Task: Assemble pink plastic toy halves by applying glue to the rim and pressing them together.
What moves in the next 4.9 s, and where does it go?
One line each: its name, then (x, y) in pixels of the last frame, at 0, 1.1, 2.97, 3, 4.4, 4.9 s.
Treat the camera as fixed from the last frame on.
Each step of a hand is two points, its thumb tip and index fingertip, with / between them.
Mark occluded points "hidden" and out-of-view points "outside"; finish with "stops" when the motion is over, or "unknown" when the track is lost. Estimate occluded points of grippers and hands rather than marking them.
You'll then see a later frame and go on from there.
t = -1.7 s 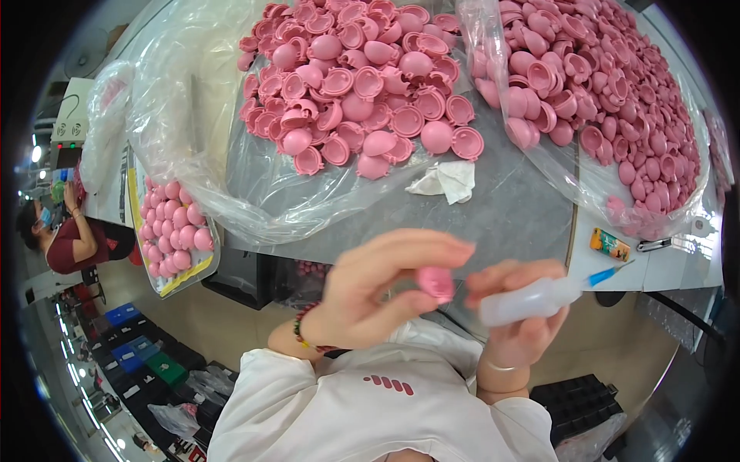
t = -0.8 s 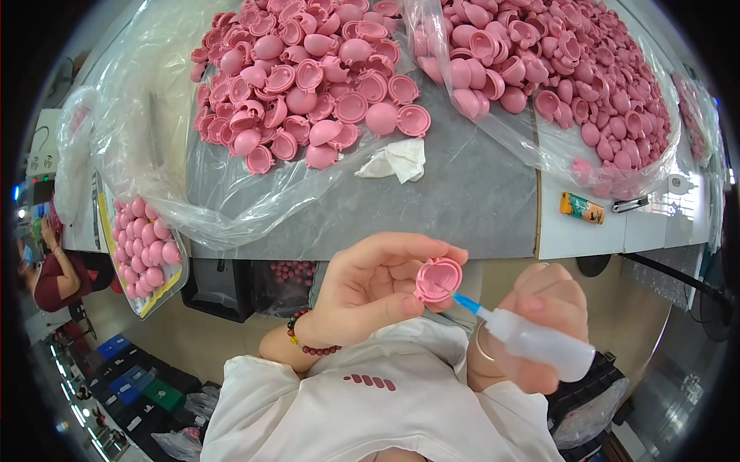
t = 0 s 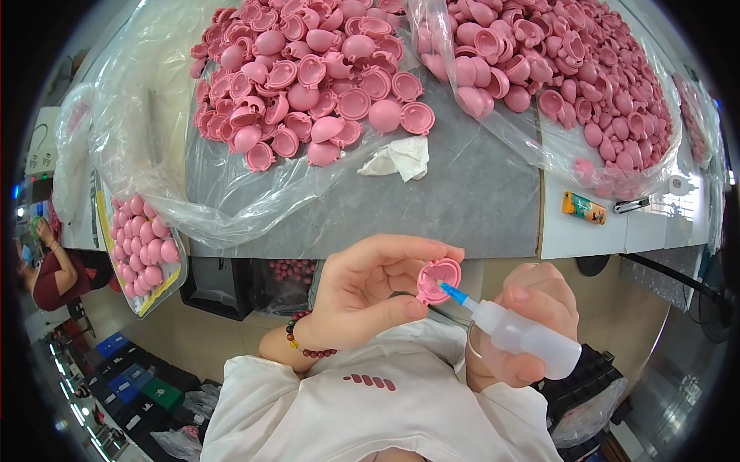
glue bottle with blue nozzle: (525, 336) (579, 228) (488, 171) stops
pink plastic half shell: (438, 281) (425, 284) (441, 281) (444, 281) (448, 301) (450, 314)
pink plastic half shell: hidden hidden (520, 234) (523, 254) (457, 302) (453, 317)
left hand: (425, 319)/(433, 246) (402, 314)/(414, 245) (431, 324)/(430, 252) (434, 325)/(435, 254) (443, 339)/(452, 281) (412, 288)/(467, 294)
right hand: (516, 403)/(513, 295) (586, 244)/(601, 200) (518, 244)/(524, 211) (513, 255)/(522, 222) (422, 365)/(450, 251) (427, 345)/(445, 279)

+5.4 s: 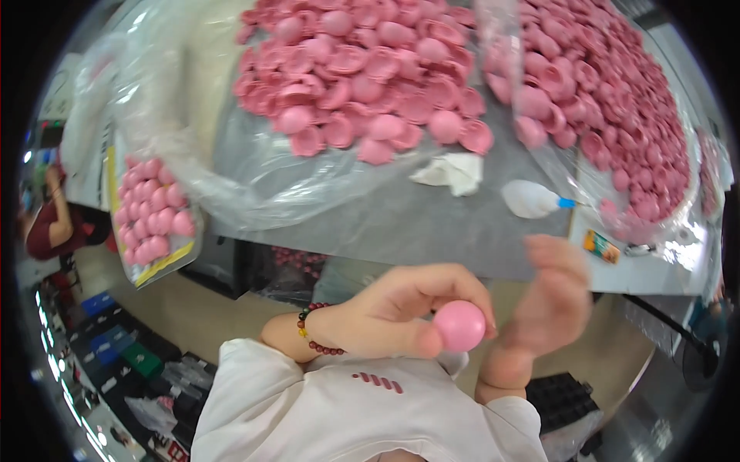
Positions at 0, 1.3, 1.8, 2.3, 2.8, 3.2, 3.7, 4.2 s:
glue bottle with blue nozzle: (532, 200) (563, 238) (529, 287) (588, 318) (560, 343) (565, 339) (567, 334) (592, 280)
pink plastic half shell: (305, 142) (314, 146) (461, 265) (472, 279) (473, 280) (474, 283) (467, 281) (455, 297)
left hand: (427, 350)/(481, 313) (324, 164)/(323, 137) (455, 294)/(471, 253) (447, 311)/(473, 245) (449, 313)/(471, 245) (458, 320)/(466, 247) (455, 318)/(462, 254) (438, 320)/(456, 271)
right hand: (494, 354)/(551, 272) (546, 236)/(555, 217) (530, 313)/(503, 260) (576, 365)/(589, 282) (537, 399)/(545, 305) (546, 401)/(551, 304) (553, 401)/(554, 291) (588, 334)/(609, 258)

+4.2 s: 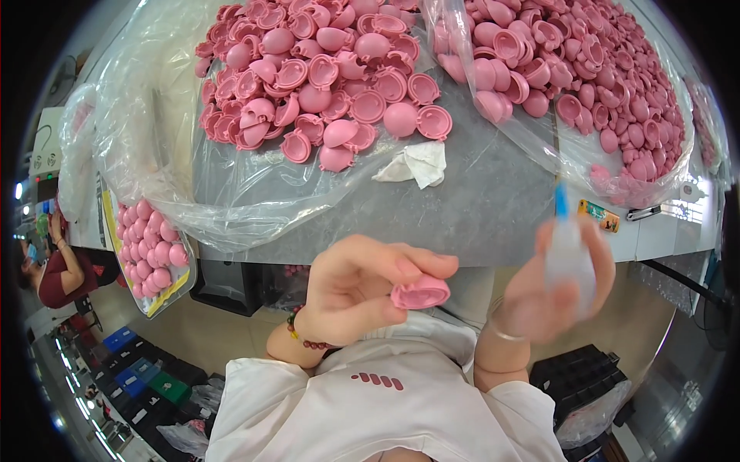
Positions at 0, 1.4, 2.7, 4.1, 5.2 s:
glue bottle with blue nozzle: (568, 260) (494, 165) (494, 165) (522, 194) (511, 203)
pink plastic half shell: (421, 293) (425, 278) (459, 286) (418, 276) hidden
pink plastic half shell: hidden (601, 148) (469, 285) (421, 274) hidden
left hand: (408, 318)/(411, 268) (416, 317)/(410, 245) (444, 309)/(453, 264) (374, 275)/(448, 259) (149, 214)/(133, 195)
right hand: (576, 318)/(593, 229) (594, 165)/(604, 136) (462, 292)/(480, 260) (512, 195)/(516, 173) (499, 203)/(506, 182)

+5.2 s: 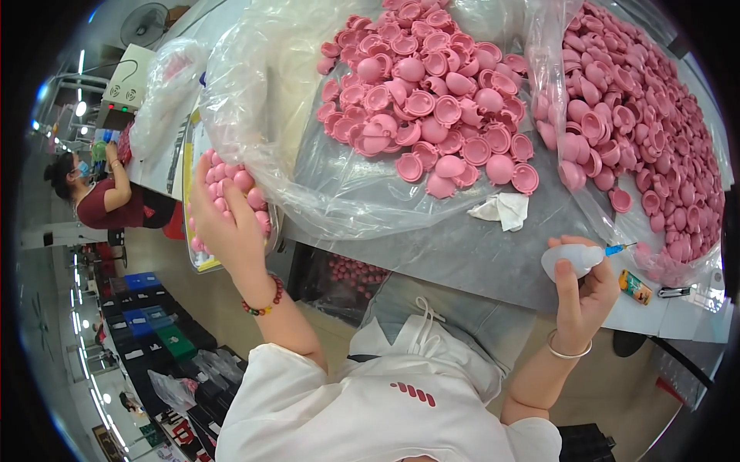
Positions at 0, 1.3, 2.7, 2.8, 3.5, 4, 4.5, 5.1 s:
glue bottle with blue nozzle: (573, 260) (544, 332) (580, 369) (575, 364) (594, 359) (560, 224) stops
pink plastic half shell: hidden (501, 299) (513, 311) (510, 310) (509, 304) (508, 323) (509, 313) (509, 332)
pink plastic half shell: (621, 200) (621, 200) (621, 200) (621, 200) (621, 200) (621, 200) (553, 278) (564, 315)
left hand: (246, 179)/(234, 156) (486, 292)/(502, 277) (494, 346)/(509, 288) (493, 346)/(508, 288) (492, 332)/(505, 285) (485, 337)/(510, 289) (492, 319)/(518, 282) (492, 326)/(523, 302)
right hand: (562, 259)/(570, 243) (520, 358)/(519, 315) (558, 428)/(575, 334) (557, 425)/(572, 332) (578, 403)/(609, 322) (620, 229)/(641, 200) (559, 296)/(570, 263) (551, 329)/(574, 293)

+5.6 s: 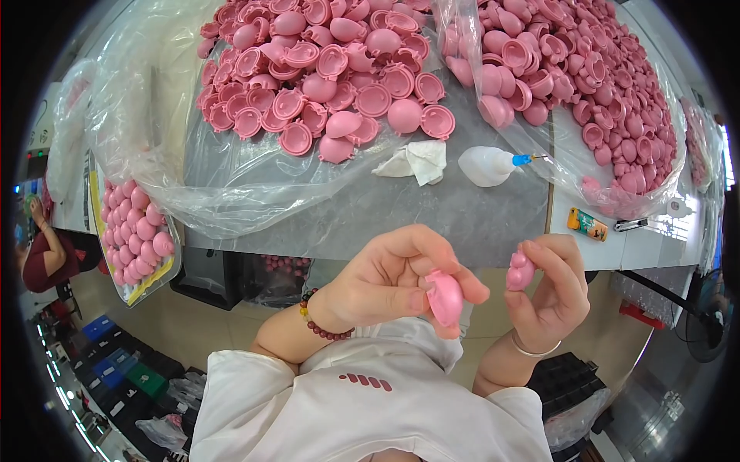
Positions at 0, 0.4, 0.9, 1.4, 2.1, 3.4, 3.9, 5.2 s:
glue bottle with blue nozzle: (488, 166) (488, 166) (488, 166) (488, 166) (488, 166) (488, 166) (488, 166) (494, 181)
pink plastic half shell: (444, 298) (465, 288) (452, 289) (415, 283) (455, 254) (446, 280) (448, 293) (185, 215)
pink plastic half shell: (519, 271) (529, 295) (543, 283) (548, 275) (545, 291) (455, 280) (456, 293) (188, 214)
left hand: (427, 304)/(436, 261) (445, 324)/(459, 253) (434, 318)/(450, 252) (377, 293)/(410, 236) (422, 262)/(466, 210) (451, 320)/(457, 248) (451, 334)/(461, 271) (183, 218)/(183, 195)
right hand: (507, 288)/(530, 245) (508, 303)/(537, 264) (519, 286)/(541, 264) (530, 286)/(558, 248) (529, 301)/(558, 265) (503, 282)/(518, 275) (503, 281)/(514, 270) (482, 197)/(502, 179)

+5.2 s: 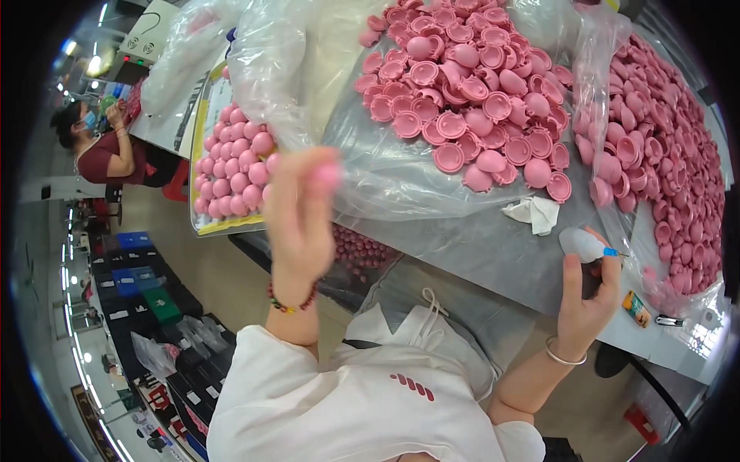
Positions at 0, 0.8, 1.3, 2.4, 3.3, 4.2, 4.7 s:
glue bottle with blue nozzle: (583, 245) (578, 244) (573, 327) (594, 370) (603, 360) (571, 230) (571, 230)
pink plastic half shell: (407, 125) (399, 117) (530, 289) (544, 299) (537, 302) (494, 305) (522, 322)
left hand: (322, 178)/(330, 158) (401, 130)/(395, 123) (518, 315)/(529, 273) (523, 332)/(534, 270) (515, 337)/(534, 280) (445, 301)/(498, 264) (497, 330)/(524, 288)
right hand: (569, 255)/(588, 245) (568, 253)/(584, 245) (562, 351)/(560, 300) (562, 418)/(587, 338) (579, 420)/(604, 323) (581, 257)/(610, 233) (659, 255)/(666, 232)

